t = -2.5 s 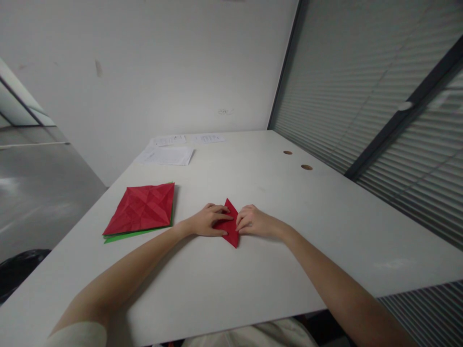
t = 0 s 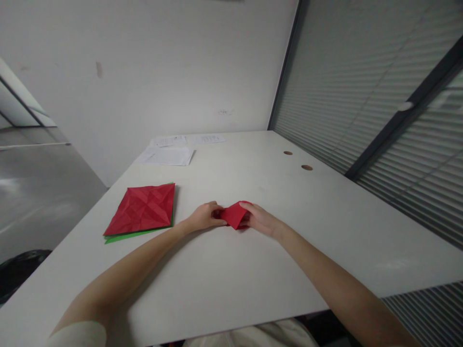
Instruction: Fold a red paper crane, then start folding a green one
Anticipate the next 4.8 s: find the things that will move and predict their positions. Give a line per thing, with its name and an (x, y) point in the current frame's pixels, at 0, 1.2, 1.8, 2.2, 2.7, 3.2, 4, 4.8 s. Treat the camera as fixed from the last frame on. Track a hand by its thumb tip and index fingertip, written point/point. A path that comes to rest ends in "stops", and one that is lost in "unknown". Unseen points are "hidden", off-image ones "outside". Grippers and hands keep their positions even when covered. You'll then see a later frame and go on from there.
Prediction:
folded red origami paper: (234, 215) hidden (234, 222) (234, 224) (234, 223) stops
right hand: (238, 204)/(235, 208) (243, 200)/(245, 197) (240, 212)/(243, 211) (237, 215)/(233, 212) (237, 219)/(231, 215) (238, 214)/(235, 214) (238, 210)/(238, 208) (237, 212)/(239, 211)

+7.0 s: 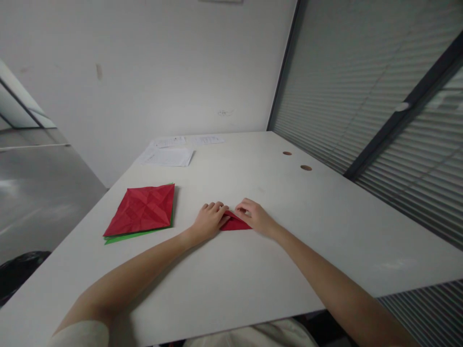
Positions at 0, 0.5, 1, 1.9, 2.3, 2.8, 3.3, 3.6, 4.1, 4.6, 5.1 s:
folded red origami paper: (233, 222) (230, 219) (231, 217) (231, 210) (238, 207) (237, 207) (239, 208) (234, 211) (228, 212) (223, 208) (226, 216)
left hand: (230, 218)/(229, 210) (228, 218)/(232, 215) (225, 218)/(227, 216) (227, 218)/(230, 217) (221, 224)/(235, 214) (223, 226)/(234, 223) (226, 225)/(233, 214) (228, 220)/(231, 208) (222, 215)/(228, 212) (215, 210)/(221, 206) (215, 216)/(227, 213)
right hand: (236, 212)/(234, 213) (236, 223)/(233, 220) (240, 217)/(238, 217) (234, 217)/(228, 207) (243, 210)/(236, 203) (243, 210)/(236, 204) (245, 208)/(242, 202) (240, 214)/(238, 212) (239, 222)/(235, 223) (243, 220)/(242, 227) (244, 212)/(235, 213)

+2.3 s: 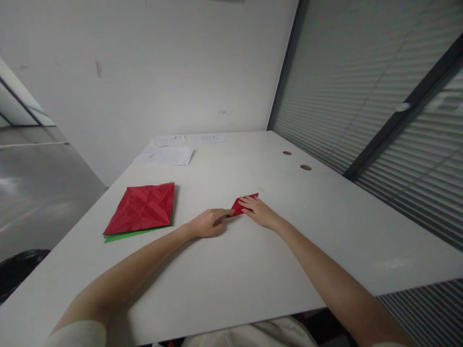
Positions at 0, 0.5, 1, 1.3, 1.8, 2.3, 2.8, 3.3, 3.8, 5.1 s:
folded red origami paper: (238, 206) (237, 206) (239, 207) (234, 209) (228, 211) (224, 207) (226, 215) (227, 217) (226, 218) (232, 212)
left hand: (221, 222)/(235, 213) (223, 225)/(234, 221) (226, 223)/(234, 213) (228, 219)/(232, 207) (222, 214)/(228, 211) (216, 209)/(221, 205) (215, 214)/(227, 212) (229, 223)/(233, 208) unknown
right hand: (243, 209)/(236, 202) (243, 209)/(236, 203) (245, 207)/(242, 201) (240, 213)/(238, 211) (239, 221)/(235, 222) (244, 219)/(242, 226) (244, 211)/(236, 212) (237, 224)/(232, 222) (237, 226)/(229, 220) (240, 217)/(232, 210)

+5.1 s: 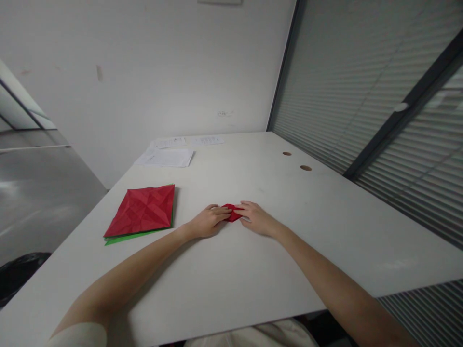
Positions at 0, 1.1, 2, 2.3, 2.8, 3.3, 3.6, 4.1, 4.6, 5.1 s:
left hand: (223, 221)/(235, 218) (228, 220)/(232, 217) (230, 225)/(234, 222) (223, 229)/(234, 226) (225, 234)/(235, 233) (226, 235)/(233, 237) (226, 235)/(233, 237) (228, 234)/(234, 236) (228, 234)/(240, 228) (233, 228)/(234, 217)
right hand: (240, 218)/(231, 212) (239, 218)/(232, 211) (237, 217)/(235, 216) (239, 222)/(237, 219) (239, 216)/(243, 216) (237, 216)/(243, 216) (238, 216)/(244, 216) (239, 215)/(247, 214) (251, 210)/(243, 209) (246, 216)/(236, 219)

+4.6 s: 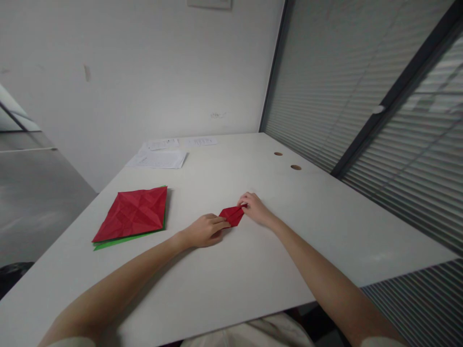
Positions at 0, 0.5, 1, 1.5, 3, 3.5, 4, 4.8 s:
left hand: (221, 234)/(232, 227) (225, 227)/(226, 217) (217, 222)/(223, 223) (219, 225)/(222, 225) (225, 240)/(231, 229) (225, 239)/(231, 228) (219, 221)/(218, 224) (218, 223)/(225, 220)
right hand: (243, 209)/(236, 208) (238, 215)/(229, 218) (230, 223)/(225, 222) (230, 223)/(226, 221) (239, 213)/(242, 209) (237, 214)/(236, 203) (235, 221)/(229, 223) (230, 221)/(224, 223)

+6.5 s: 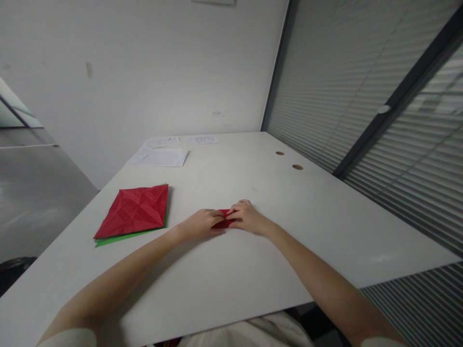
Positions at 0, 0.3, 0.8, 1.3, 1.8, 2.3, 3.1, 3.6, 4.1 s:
folded red origami paper: (225, 219) (226, 221) (226, 221) (226, 221) (226, 209) (219, 224) (225, 215) stops
left hand: (224, 230)/(225, 225) (225, 231)/(222, 229) (224, 227)/(222, 229) (220, 217)/(226, 214) (219, 214)/(223, 200) (218, 218)/(223, 211) (223, 224)/(225, 221) (222, 217)/(220, 221) (220, 218)/(219, 218)
right hand: (228, 226)/(225, 223) (229, 230)/(228, 228) (229, 222)/(226, 225) (228, 232)/(223, 219) (233, 206)/(229, 197) (226, 225)/(219, 220) (227, 225)/(224, 220) (227, 216)/(229, 217) (226, 215)/(232, 216)

